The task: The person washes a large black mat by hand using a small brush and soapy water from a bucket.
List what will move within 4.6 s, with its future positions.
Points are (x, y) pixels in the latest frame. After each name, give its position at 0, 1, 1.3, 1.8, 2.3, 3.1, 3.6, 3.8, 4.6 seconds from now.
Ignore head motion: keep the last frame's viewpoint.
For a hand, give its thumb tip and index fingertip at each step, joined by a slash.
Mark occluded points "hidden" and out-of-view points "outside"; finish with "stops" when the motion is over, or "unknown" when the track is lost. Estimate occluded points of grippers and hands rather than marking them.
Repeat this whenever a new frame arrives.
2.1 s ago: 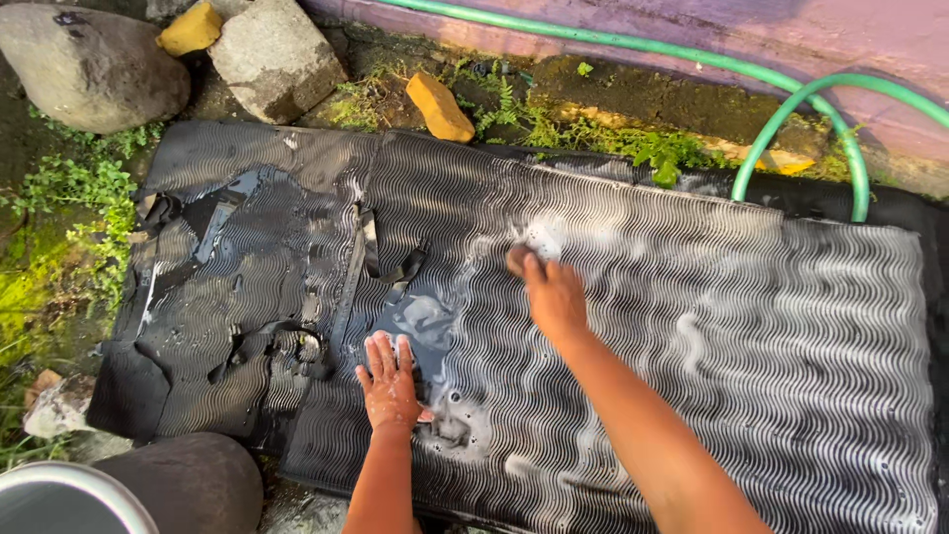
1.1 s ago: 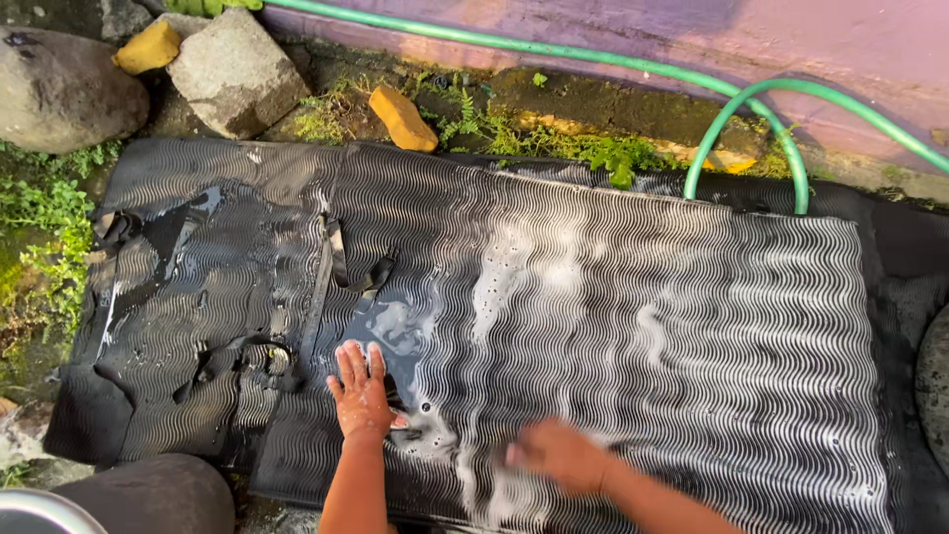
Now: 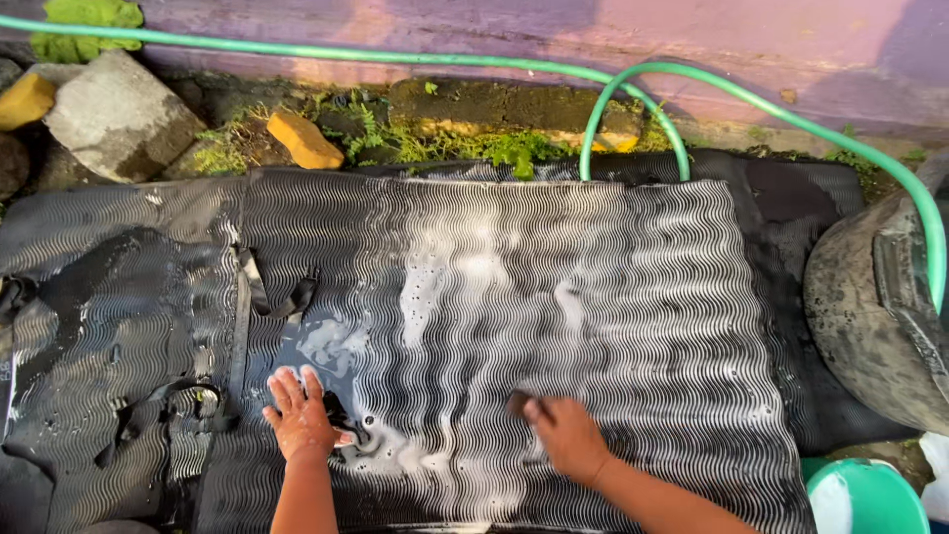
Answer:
small scrub brush: (523, 405) (520, 439) (528, 433) (506, 370) (545, 458) (498, 376) (560, 434) (574, 417) (586, 377)
left hand: (350, 439)/(304, 372) (502, 464)/(498, 434) (539, 457)/(512, 420) (512, 381)/(505, 361) (521, 468)/(546, 433) (489, 399)/(493, 375) (556, 453)/(550, 411) (568, 427)/(555, 391) (536, 455)/(511, 382)
right hand: (531, 397)/(535, 425) (517, 477)/(512, 452) (645, 461)/(637, 406) outside/(715, 454) (638, 465)/(614, 408) (622, 491)/(574, 438) (698, 464)/(654, 412) (693, 414)/(636, 385) (592, 379)/(575, 368)

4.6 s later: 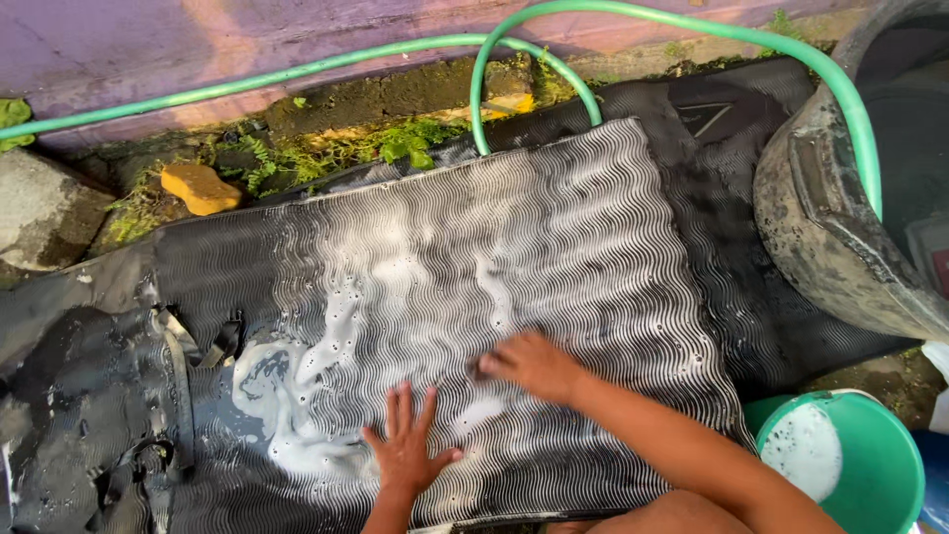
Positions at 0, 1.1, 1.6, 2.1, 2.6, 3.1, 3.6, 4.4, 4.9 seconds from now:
small scrub brush: (486, 366) (542, 345) (519, 396) (509, 387) (481, 325) (471, 265) (461, 200) (396, 290) (433, 273)
left hand: (467, 449)/(430, 381) (462, 458)/(412, 390) (466, 456)/(416, 394) (451, 423)/(406, 350) (447, 423)/(404, 350) (448, 418)/(405, 346) stops
right hand: (490, 367)/(476, 359) (534, 346)/(558, 368) (531, 416)/(530, 397) (522, 396)/(509, 380) (488, 331)/(500, 335) (476, 253)/(482, 287) (466, 222)/(474, 213) (412, 297)/(405, 280) (435, 267)/(452, 303)

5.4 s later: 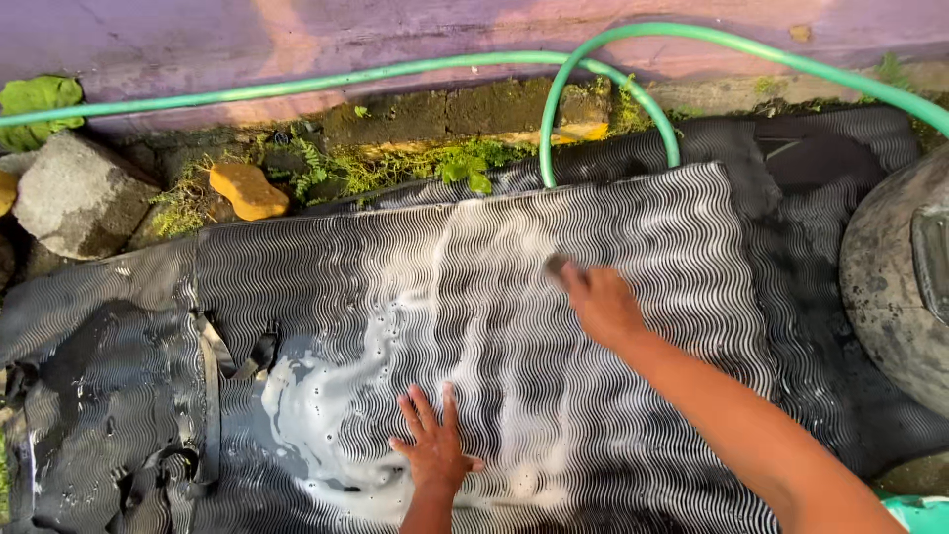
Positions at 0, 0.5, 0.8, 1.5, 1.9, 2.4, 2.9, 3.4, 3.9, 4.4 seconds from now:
small scrub brush: (559, 268) (598, 277) (558, 473) (536, 426) (513, 431) (505, 354) (538, 284) (568, 300) (537, 383) (503, 448)
right hand: (551, 298)/(566, 294) (593, 299)/(610, 291) (574, 464)/(561, 453) (541, 435)/(556, 425) (512, 408)/(534, 431) (507, 347)/(526, 380) (539, 309)/(555, 306) (571, 343)/(584, 327) (532, 386)/(563, 401) (518, 462)/(517, 441)

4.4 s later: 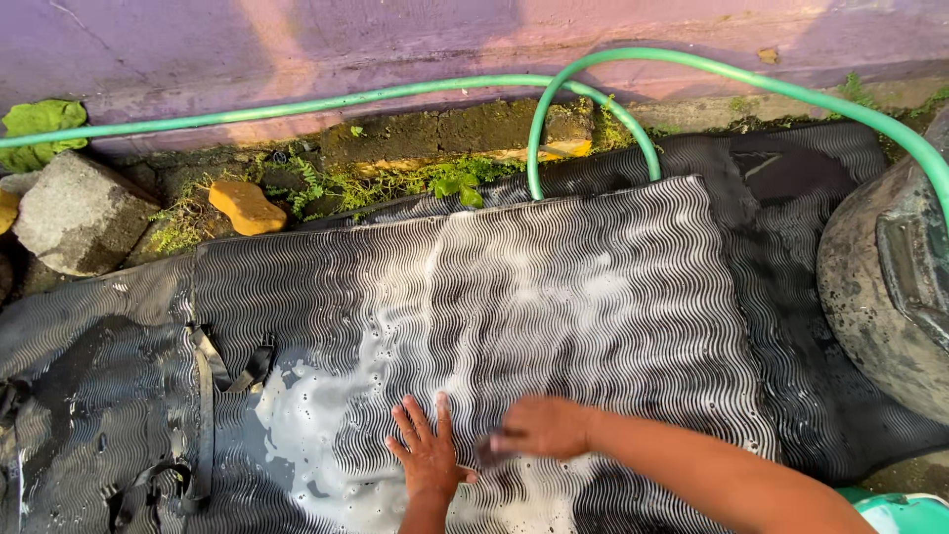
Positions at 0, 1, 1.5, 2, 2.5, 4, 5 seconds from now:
small scrub brush: (494, 448) (526, 435) (530, 336) (508, 315) (543, 323) (727, 370) (862, 353)
large black wavy-patterned mat: (477, 368) (477, 368) (477, 368) (477, 368) (477, 368) (477, 368) (582, 295)
left hand: (479, 477)/(440, 394) (480, 477)/(442, 393) (481, 477)/(442, 393) (481, 475)/(441, 393) (482, 475)/(442, 394) (482, 476)/(444, 396) (486, 455)/(468, 407)
right hand: (509, 461)/(507, 441) (529, 419)/(554, 448) (538, 345)/(548, 349) (509, 341)/(509, 319) (548, 364)/(554, 352) (722, 381)/(741, 344) (864, 384)/(902, 343)

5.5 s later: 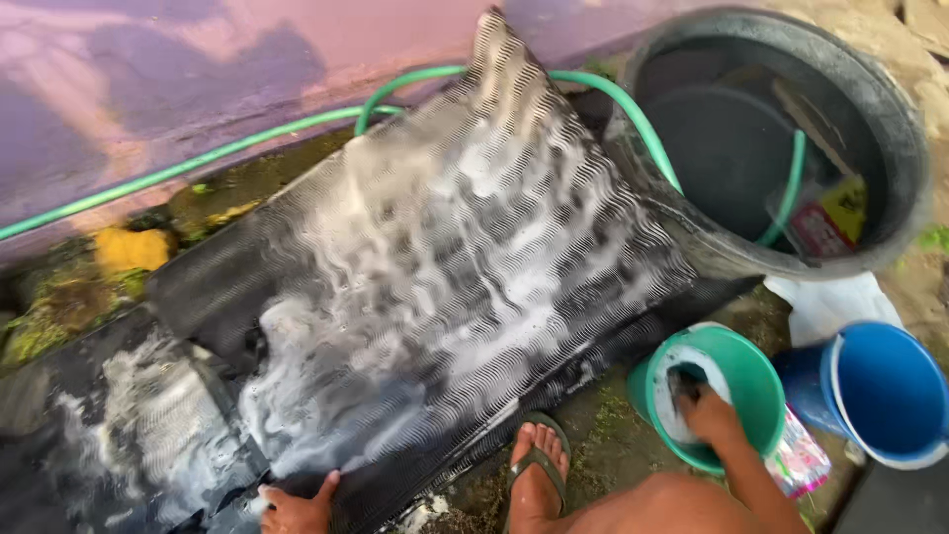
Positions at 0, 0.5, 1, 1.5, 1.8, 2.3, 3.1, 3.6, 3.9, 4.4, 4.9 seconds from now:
small scrub brush: (687, 386) (569, 351) (292, 492) (212, 483) (188, 369) (214, 341) (226, 475) (294, 510) (271, 346) (309, 371) (290, 434)
large black wavy-patterned mat: (423, 282) (469, 267) stops
left hand: (339, 469)/(260, 483) (317, 501)/(248, 500) (329, 506)/(255, 495) (333, 506)/(264, 498) (331, 508)/(275, 498) (326, 505)/(258, 501) (325, 507)/(255, 497) (316, 511)/(289, 510) (332, 511)/(267, 497) (329, 506)/(264, 495) (247, 507)/(248, 502)
right hand: (681, 388)/(698, 393) (565, 333)/(544, 293) (297, 478)/(299, 469) (221, 463)/(218, 450) (223, 394)/(191, 377) (229, 368)/(224, 352) (226, 462)/(241, 451) (296, 480)/(299, 470) (290, 376)/(284, 362) (311, 401)/(326, 389) (302, 471)/(306, 453)

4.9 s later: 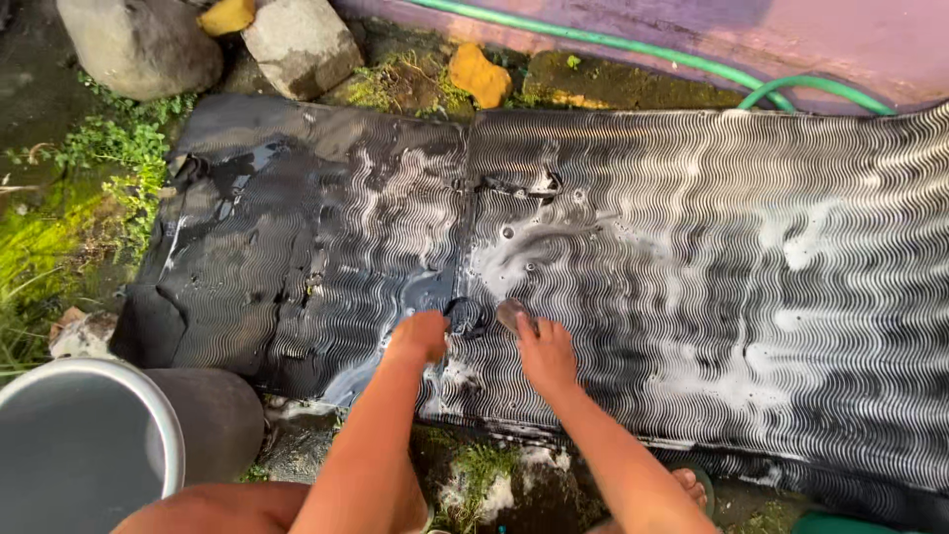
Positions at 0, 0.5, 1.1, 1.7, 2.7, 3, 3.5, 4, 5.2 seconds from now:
small scrub brush: (515, 316) (455, 329) (444, 415) (516, 361) (595, 416) (611, 290) (592, 239) (473, 264) (489, 191)
left hand: (443, 341)/(440, 337) (440, 333)/(448, 277) (455, 331)/(458, 264) (470, 343)/(471, 280) (463, 322)/(469, 299) (486, 348)/(462, 297) (480, 347)/(448, 311) stops
right hand: (508, 352)/(514, 340) (463, 359)/(458, 345) (456, 406)/(463, 393) (519, 374)/(525, 364) (607, 415)/(604, 403) (619, 327)/(615, 298) (591, 267)/(592, 250) (490, 272)/(481, 262) (493, 205)/(502, 219)

